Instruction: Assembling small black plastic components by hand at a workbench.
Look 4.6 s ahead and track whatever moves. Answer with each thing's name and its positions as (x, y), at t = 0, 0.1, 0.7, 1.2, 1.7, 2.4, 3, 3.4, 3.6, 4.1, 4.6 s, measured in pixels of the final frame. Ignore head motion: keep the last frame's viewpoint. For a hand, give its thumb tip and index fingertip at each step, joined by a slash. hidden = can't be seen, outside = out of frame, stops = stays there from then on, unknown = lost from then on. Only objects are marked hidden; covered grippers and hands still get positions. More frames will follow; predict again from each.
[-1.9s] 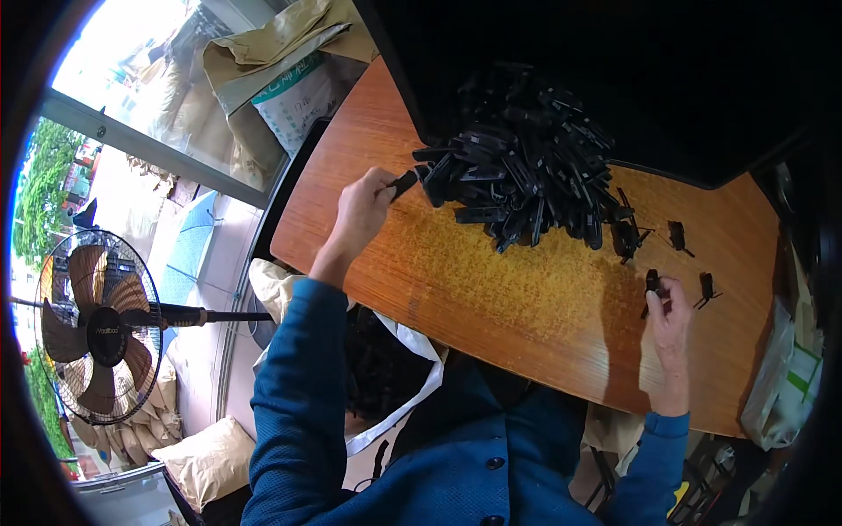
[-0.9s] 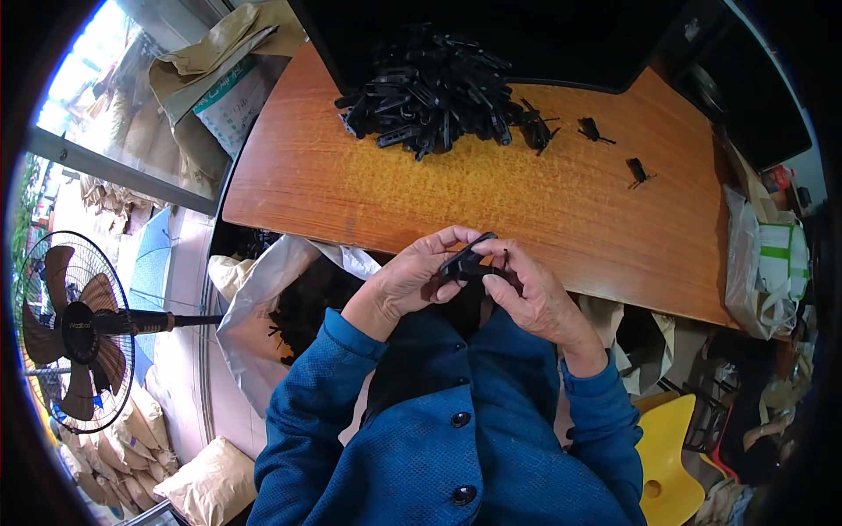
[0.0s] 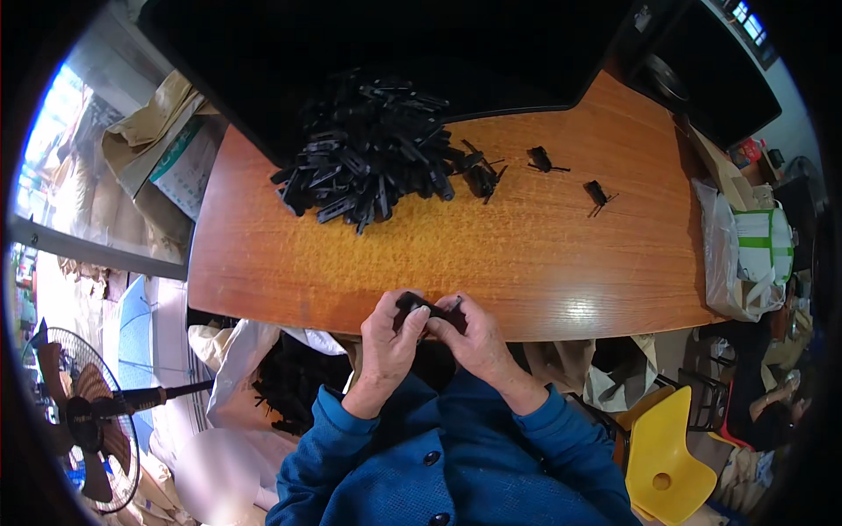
black oblong plastic housing: (412, 305) (417, 296) hidden hidden (428, 264) hidden hidden hidden hidden hidden hidden
black T-shaped plastic lever: (539, 159) (539, 159) (536, 161) (565, 191) (511, 258) (431, 306) (358, 351) hidden hidden hidden hidden
black oblong plastic housing: hidden hidden hidden (443, 168) (460, 222) (406, 301) (340, 339) hidden hidden hidden hidden
black T-shaped plastic lever: (478, 171) (478, 171) (490, 185) (521, 230) (521, 230) (521, 230) (521, 230) (524, 231) (529, 229) (530, 209) (429, 290)
black T-shaped plastic lever: (483, 184) (483, 184) (489, 192) (526, 239) stops
black oblong plastic housing: hidden hidden hidden hidden hidden hidden hidden (337, 211) (337, 211) (334, 223) (369, 292)
left hand: (423, 308)/(418, 294) (427, 299)/(423, 288) (464, 201)/(476, 177) (440, 204)/(455, 184) (450, 216)/(447, 219) (421, 308)/(409, 298) (336, 339)/(332, 325) (280, 321)/(276, 311) (329, 250)/(326, 236) (333, 228)/(327, 223) (359, 292)/(359, 281)
right hand: (431, 319)/(437, 306) (436, 311)/(443, 298) (555, 188)/(537, 167) (570, 205)/(574, 192) (520, 269)/(518, 253) (435, 313)/(433, 294) (370, 359)/(375, 337) (553, 249)/(533, 228) (547, 243)/(534, 227) (537, 225)/(535, 206) (436, 313)/(434, 279)

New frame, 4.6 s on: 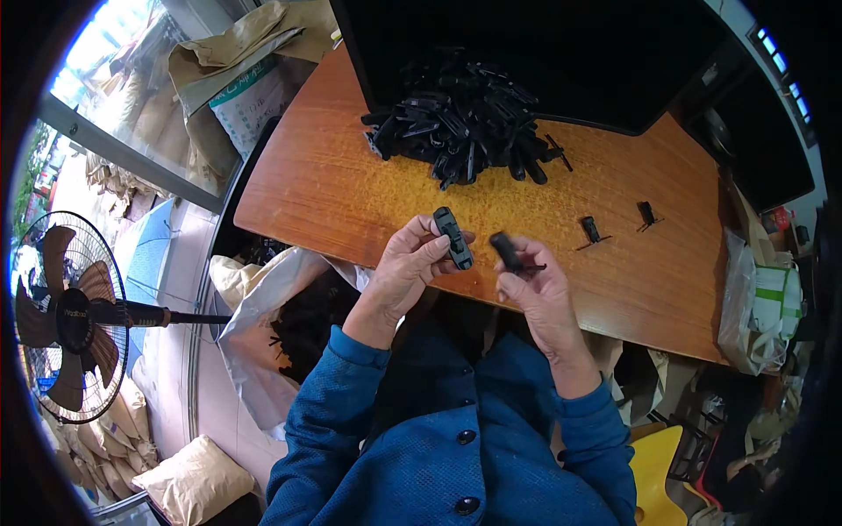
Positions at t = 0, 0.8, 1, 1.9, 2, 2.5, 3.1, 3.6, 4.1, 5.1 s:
black T-shaped plastic lever: (505, 251) (498, 277) (499, 273) hidden hidden hidden hidden hidden hidden hidden
black T-shaped plastic lever: (591, 230) (591, 230) (591, 230) (594, 230) (594, 230) (579, 242) (495, 271) (500, 296) (485, 304) (476, 281)
black oblong plastic housing: (453, 238) (476, 272) (481, 268) (421, 209) (376, 190) hidden hidden hidden hidden hidden
black oblong plastic housing: hidden hidden hidden (386, 141) (386, 141) (354, 160) (451, 256) (480, 273) (472, 302) (448, 276)
left hand: (441, 237)/(443, 228) (483, 282)/(482, 269) (483, 277)/(478, 266) (422, 192)/(420, 193) (387, 168)/(377, 173) (367, 176)/(347, 165) (448, 269)/(444, 260) (470, 289)/(469, 284) (471, 290)/(469, 307) (447, 283)/(443, 273)
right hand: (511, 271)/(514, 242) (492, 290)/(499, 265) (492, 287)/(502, 257) (566, 249)/(583, 223) (591, 244)/(609, 224) (581, 253)/(588, 242) (497, 283)/(506, 270) (501, 299)/(507, 286) (496, 323)/(488, 314) (459, 300)/(466, 274)

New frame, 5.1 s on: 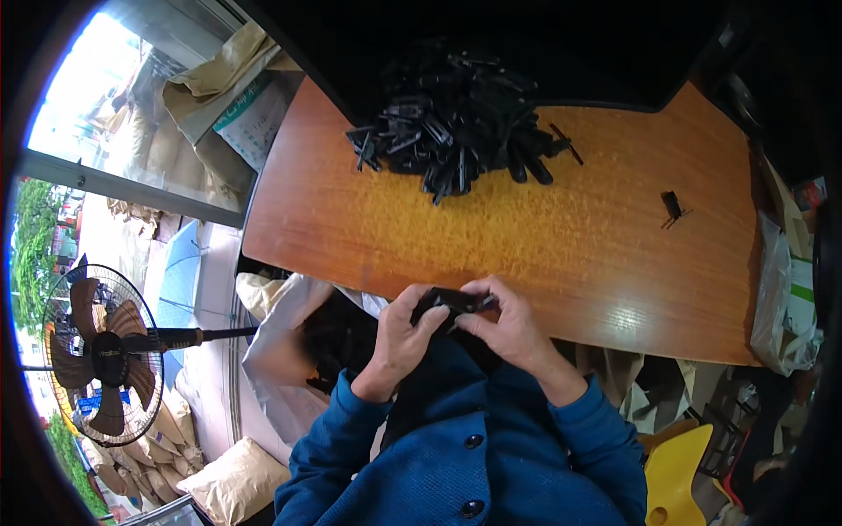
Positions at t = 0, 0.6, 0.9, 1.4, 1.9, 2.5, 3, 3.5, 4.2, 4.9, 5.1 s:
black T-shaped plastic lever: (472, 304) (428, 300) hidden hidden hidden hidden hidden hidden hidden hidden hidden
black oblong plastic housing: (441, 301) (402, 296) (349, 335) hidden hidden hidden hidden hidden hidden hidden hidden
black T-shaped plastic lever: (671, 205) (671, 205) (671, 205) (671, 205) (666, 222) (496, 301) (495, 313) (449, 303) hidden hidden hidden
black oblong plastic housing: hidden hidden hidden (345, 148) (403, 189) (463, 272) (477, 291) (437, 292) hidden hidden hidden
left hand: (442, 307)/(439, 295) (405, 306)/(403, 293) (367, 337)/(362, 320) (350, 160)/(341, 153) (394, 188)/(397, 189) (462, 281)/(459, 265) (477, 306)/(473, 289) (446, 302)/(442, 279) (365, 337)/(367, 324) (646, 406)/(653, 396) (650, 341)/(645, 324)
right hand: (458, 322)/(464, 293) (422, 313)/(425, 294) (452, 333)/(458, 279) (645, 236)/(658, 219) (667, 227)/(669, 211) (512, 307)/(509, 283) (498, 309)/(497, 293) (457, 311)/(463, 292) (406, 387)/(416, 337) (635, 349)/(638, 340) unknown

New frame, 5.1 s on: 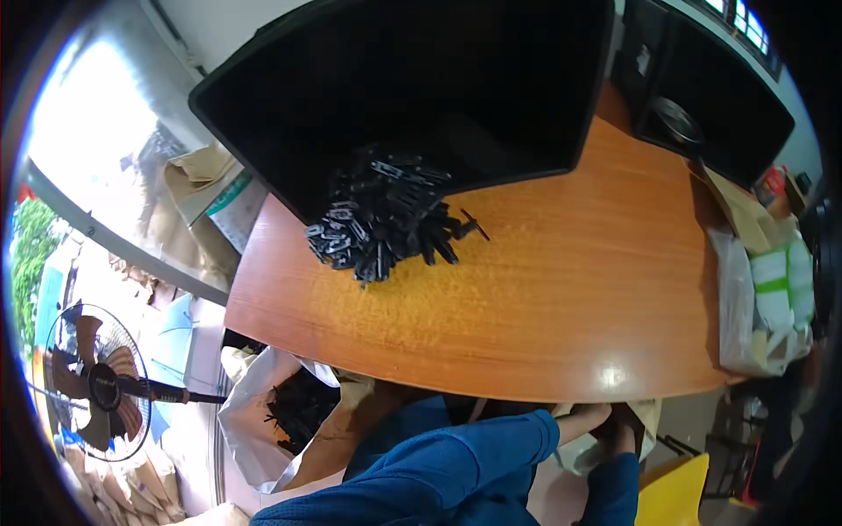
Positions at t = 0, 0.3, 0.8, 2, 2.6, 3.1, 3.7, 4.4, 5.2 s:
bunch of black T-shaped plastic levers: hidden hidden hidden hidden hidden hidden (597, 428) (624, 446) (551, 248)
left hand: (609, 389)/(603, 374) (595, 356)/(587, 342) (576, 364)/(567, 353) (558, 358)/(548, 349) (546, 337)/(536, 331) (592, 392)/(585, 384) (591, 429)/(592, 409) (607, 450)/(620, 423) (528, 234)/(505, 213)

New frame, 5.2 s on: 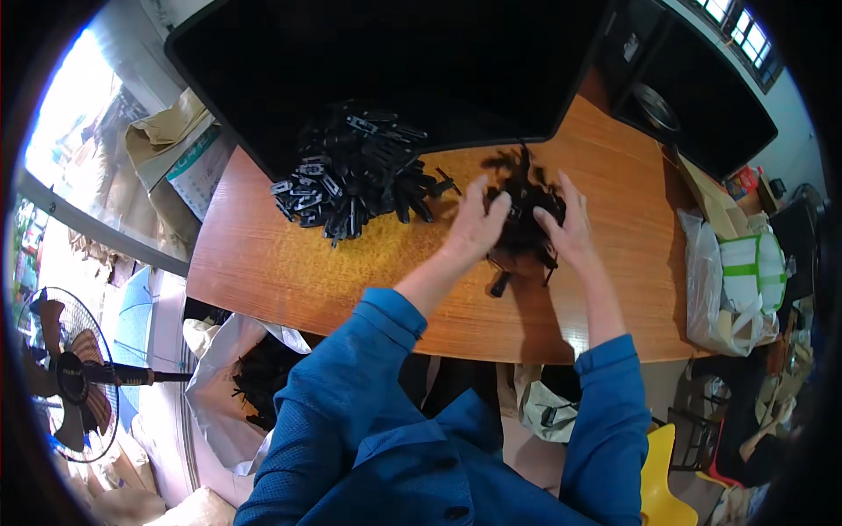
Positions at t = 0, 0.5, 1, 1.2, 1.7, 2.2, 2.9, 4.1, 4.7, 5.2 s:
black T-shaped plastic lever: (500, 283) (500, 283) (503, 280) (497, 280) (481, 282) (389, 283) (338, 304) (404, 300) (405, 276) (370, 329)
black oblong plastic housing: hidden hidden hidden hidden (406, 224) (379, 269) (321, 295) (394, 284) hidden hidden
black oblong plastic housing: hidden hidden (421, 206) (421, 206) (421, 206) (421, 206) (421, 206) (421, 206) (413, 208) (370, 265)
black T-shaped plastic lever: hidden (462, 200) (462, 200) (462, 200) (462, 200) (462, 200) (462, 200) (462, 200) (456, 179) (389, 241)
left hand: (502, 199)/(479, 178) (439, 263)/(434, 250) (424, 298)/(424, 294) (418, 241)/(411, 228) (399, 237)/(395, 221) (382, 289)/(376, 260) (326, 301)/(321, 285) (403, 270)/(403, 266) (421, 232)/(415, 221) (383, 281)/(373, 255)
right hand: (542, 210)/(563, 173) (554, 223)/(549, 193) (518, 287)/(512, 271) (506, 290)/(508, 277) (472, 300)/(481, 287) (399, 288)/(394, 277) (340, 305)/(338, 303) (424, 306)/(428, 290) (467, 181)/(463, 169) (397, 255)/(403, 240)

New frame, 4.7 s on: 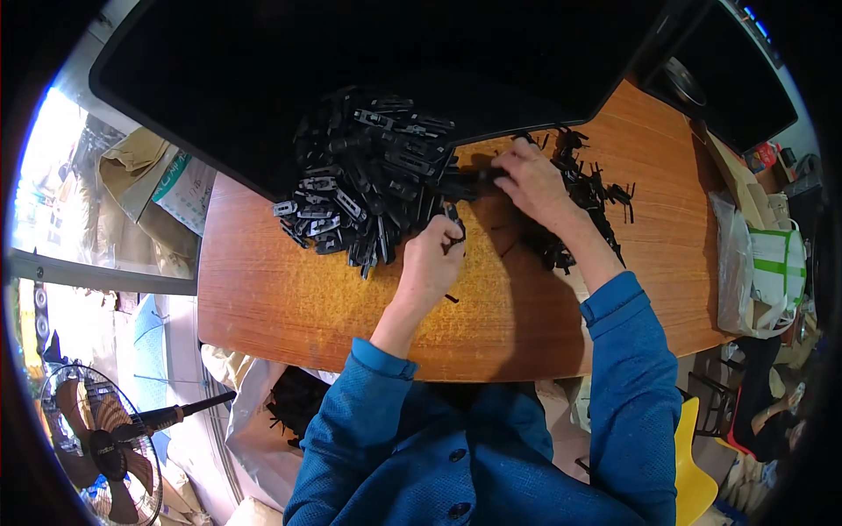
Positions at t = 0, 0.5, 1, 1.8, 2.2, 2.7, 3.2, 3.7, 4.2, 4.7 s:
black T-shaped plastic lever: (449, 296) (421, 365) hidden hidden hidden hidden hidden hidden hidden hidden
black oblong plastic housing: (451, 218) (415, 301) (406, 337) (356, 407) (325, 418) hidden hidden hidden hidden hidden
black T-shaped plastic lever: (493, 176) (441, 279) (419, 364) (380, 407) hidden hidden hidden hidden hidden hidden
black oblong plastic housing: hidden hidden hidden hidden hidden (310, 227) (307, 268) (366, 349) (396, 385) (400, 398)
black T-shaped plastic lever: hidden hidden hidden hidden hidden (501, 243) (469, 268) (387, 392) (407, 412) (418, 412)
left hand: (460, 243)/(453, 232) (430, 314)/(415, 284) (414, 347)/(401, 319) (367, 407)/(363, 394) (310, 406)/(303, 400) (312, 245)/(298, 233) (315, 282)/(300, 269) (375, 367)/(354, 339) (402, 403)/(390, 383) (414, 403)/(404, 387)
right hand: (505, 178)/(500, 163) (451, 294)/(456, 275) (429, 368)/(429, 366) (386, 408)/(387, 395) (469, 327)/(461, 302) (518, 246)/(499, 232) (463, 277)/(459, 260) (391, 405)/(389, 386) (416, 418)/(413, 406) (424, 409)/(424, 399)

